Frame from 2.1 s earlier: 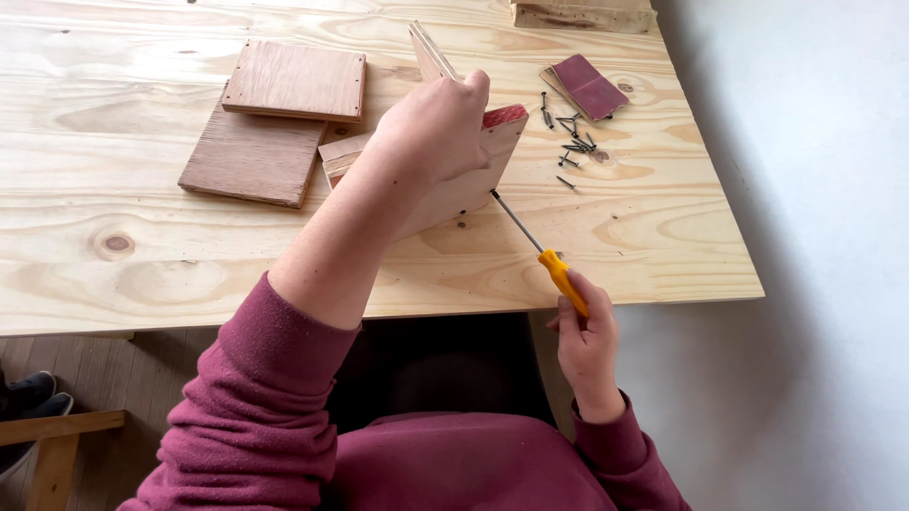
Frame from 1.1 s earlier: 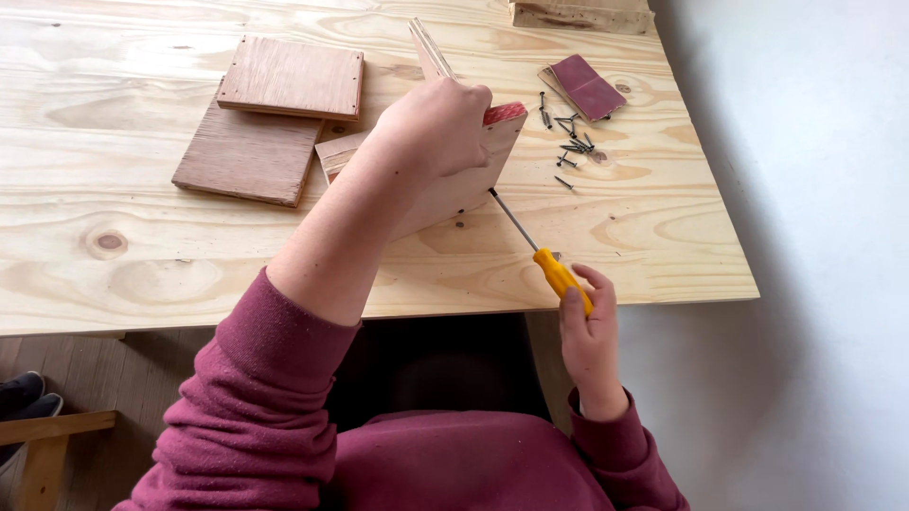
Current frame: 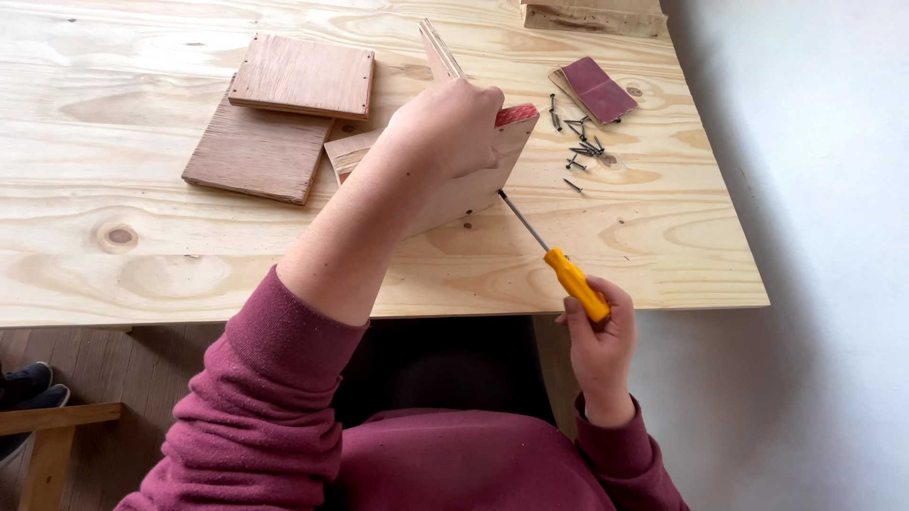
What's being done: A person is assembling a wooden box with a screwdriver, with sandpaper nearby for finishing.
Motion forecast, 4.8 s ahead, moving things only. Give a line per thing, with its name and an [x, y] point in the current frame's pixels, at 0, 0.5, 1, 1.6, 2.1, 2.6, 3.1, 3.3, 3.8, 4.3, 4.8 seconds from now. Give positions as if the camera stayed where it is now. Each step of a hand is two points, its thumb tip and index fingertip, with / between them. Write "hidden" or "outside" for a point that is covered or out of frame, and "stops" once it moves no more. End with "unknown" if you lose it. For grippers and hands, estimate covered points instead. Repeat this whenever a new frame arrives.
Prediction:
yellow-handled screwdriver: [555, 258] [554, 260] [557, 260] [549, 265] [553, 265] [556, 263] [556, 262] [553, 264] [551, 266] [544, 266] [574, 261]
small square plywood panel: [445, 65] [444, 66] [444, 67] [443, 64] [444, 67] [444, 67] [454, 63] [457, 61] [451, 48] outside [284, 88]
left hand: [478, 147]/[479, 128] [474, 146]/[477, 129] [478, 151]/[476, 130] [476, 149]/[478, 128] [482, 150]/[481, 130] [493, 135]/[478, 130] [475, 149]/[473, 120] [476, 154]/[472, 118] [503, 174]/[468, 104] outside [256, 115]/[246, 108]
right hand: [566, 302]/[591, 281] [588, 296]/[584, 278] [604, 303]/[596, 271] [585, 296]/[576, 276] [568, 302]/[590, 277] [581, 300]/[594, 285] [594, 300]/[586, 282] [575, 308]/[596, 276] [567, 309]/[598, 282] [605, 294]/[580, 275] [609, 308]/[606, 298]

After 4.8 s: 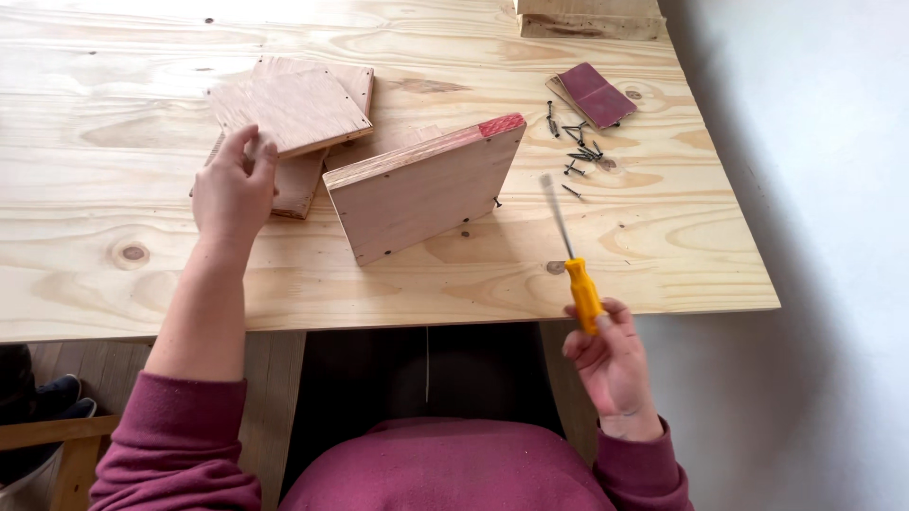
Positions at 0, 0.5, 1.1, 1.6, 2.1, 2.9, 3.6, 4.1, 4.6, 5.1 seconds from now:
yellow-handled screwdriver: [577, 268] [563, 282] [545, 279] [549, 280] [557, 273] [544, 305] [567, 283] [550, 277] [549, 279] [561, 268]
left hand: [263, 138]/[254, 132] [391, 245]/[363, 180] [381, 213]/[359, 191] [382, 213]/[360, 190] [383, 214]/[361, 191] [383, 216]/[362, 197] stops
right hand: [613, 315]/[610, 306] [599, 325]/[586, 298] [583, 321]/[570, 295] [586, 323]/[574, 295] [597, 307]/[584, 288] [607, 306]/[584, 298] [573, 308]/[583, 287] [554, 300]/[561, 279] [559, 296]/[559, 279] [586, 293]/[583, 273]

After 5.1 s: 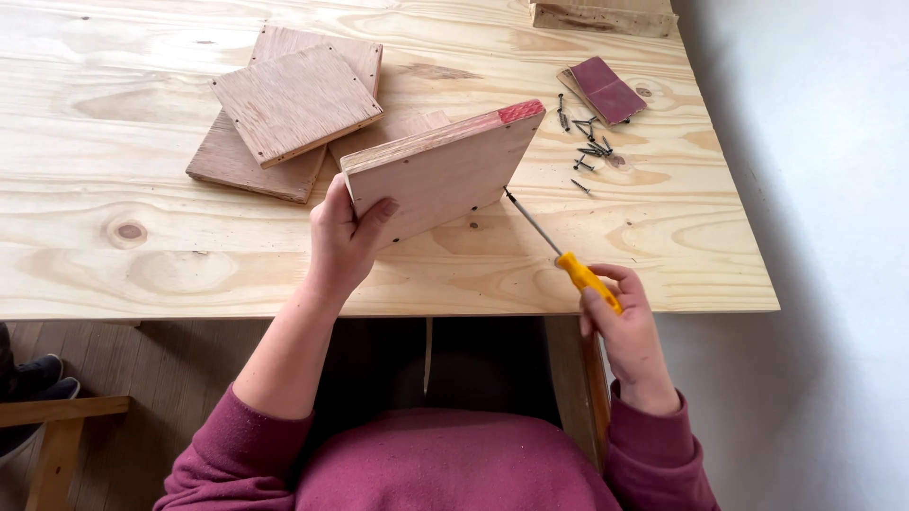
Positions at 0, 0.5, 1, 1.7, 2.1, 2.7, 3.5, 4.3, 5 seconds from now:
yellow-handled screwdriver: [567, 261] [562, 257] [567, 256] [556, 265] [556, 265] [554, 265] [555, 264] [564, 260] [531, 281]
right hand: [592, 287]/[588, 268] [576, 296]/[591, 276] [598, 292]/[603, 275] [596, 300]/[583, 282] [594, 300]/[592, 280] [588, 303]/[583, 284] [606, 300]/[590, 273] [609, 300]/[612, 275] [577, 301]/[570, 276]

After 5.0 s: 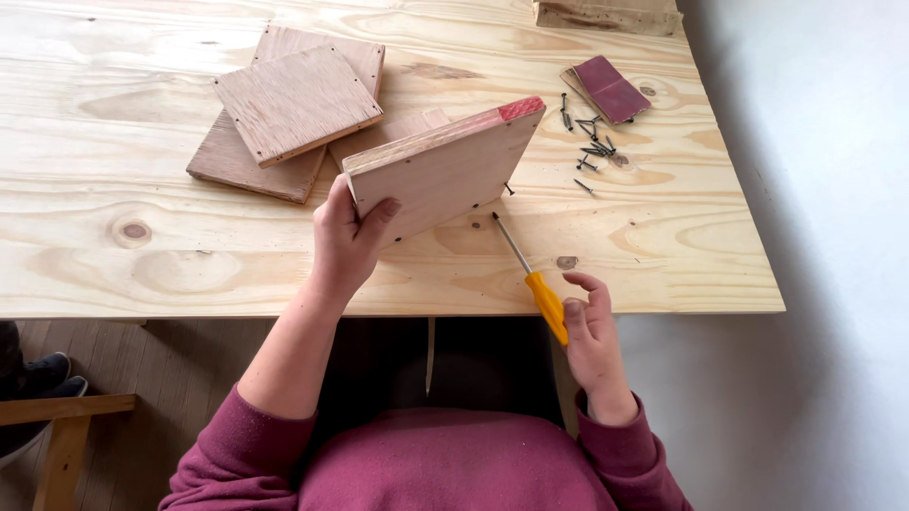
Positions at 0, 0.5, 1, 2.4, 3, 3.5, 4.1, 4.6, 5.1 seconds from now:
yellow-handled screwdriver: [535, 281] [573, 246] [585, 250] [585, 250] [569, 251] [543, 266] [538, 264] [543, 261] [590, 242]
joined plywood boards with red edge mark: [443, 173] [444, 170] [445, 173] [447, 175] [445, 176] [446, 171] [448, 171] [445, 172] [475, 165]
dark screw: [508, 187] [508, 187] [510, 188] [519, 193] [595, 181] stops
dark screw: [476, 206] [476, 206] [476, 206] [476, 206] [476, 206] [476, 206] [478, 205] [477, 206] [511, 200]
left hand: [395, 200]/[371, 184] [394, 198]/[370, 183] [395, 199]/[370, 186] [395, 198]/[370, 182] [394, 199]/[366, 180] [396, 198]/[369, 179] [399, 198]/[372, 182] [410, 213]/[385, 192] [442, 215]/[432, 221]
right hand: [582, 300]/[575, 276] [582, 246]/[589, 233] [505, 195]/[512, 199] [520, 198]/[529, 197] [576, 255]/[594, 235] [547, 291]/[559, 267] [548, 287]/[557, 268] [554, 275]/[558, 261] [633, 249]/[621, 250]

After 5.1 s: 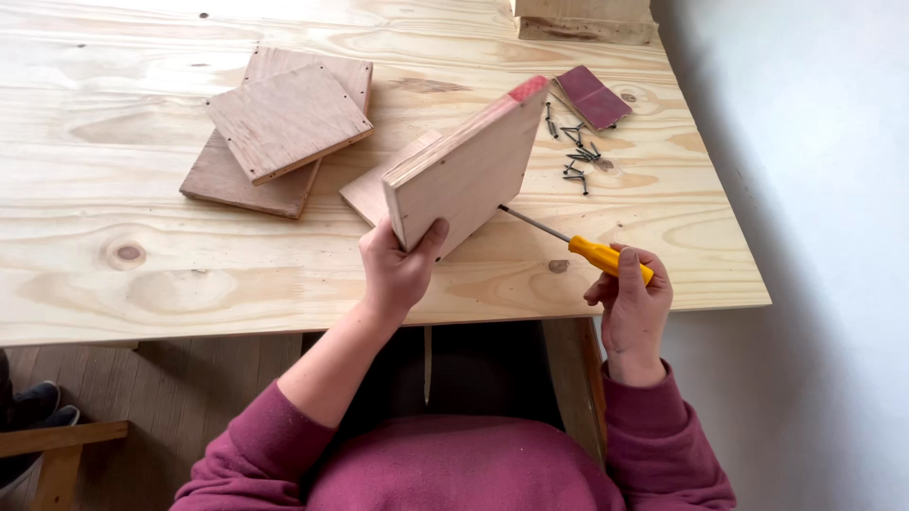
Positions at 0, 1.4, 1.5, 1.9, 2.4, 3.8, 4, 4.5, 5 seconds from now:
yellow-handled screwdriver: [578, 244] [560, 243] [559, 245] [558, 251] [555, 246] stops
joined plywood boards with red edge mark: [463, 173] [438, 169] [443, 171] [444, 170] [435, 171] stops
dark screw: [500, 206] [483, 199] [482, 203] [483, 204] [479, 200] stops
left hand: [433, 224]/[424, 230] [411, 232]/[400, 235] [414, 232]/[401, 237] [411, 234]/[400, 238] [408, 230]/[397, 239] stops
right hand: [621, 249]/[609, 251] [590, 276]/[614, 256] [577, 282]/[615, 255] [621, 273]/[599, 258] [582, 288]/[611, 252] [633, 276]/[611, 252] [601, 278]/[613, 254] [618, 276]/[613, 246] [585, 280]/[617, 258]

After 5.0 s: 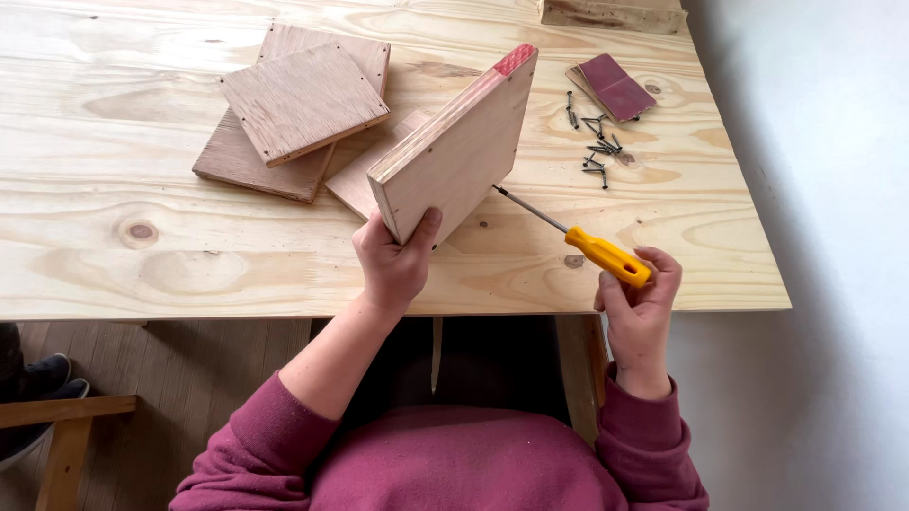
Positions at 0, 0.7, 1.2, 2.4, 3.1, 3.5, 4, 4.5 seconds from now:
right hand: [606, 275]/[641, 253] [615, 276]/[629, 251] [645, 268]/[626, 252] [646, 273]/[637, 249] [613, 280]/[611, 254] [602, 272]/[611, 248] [616, 258]/[619, 234] [497, 180]/[500, 194]

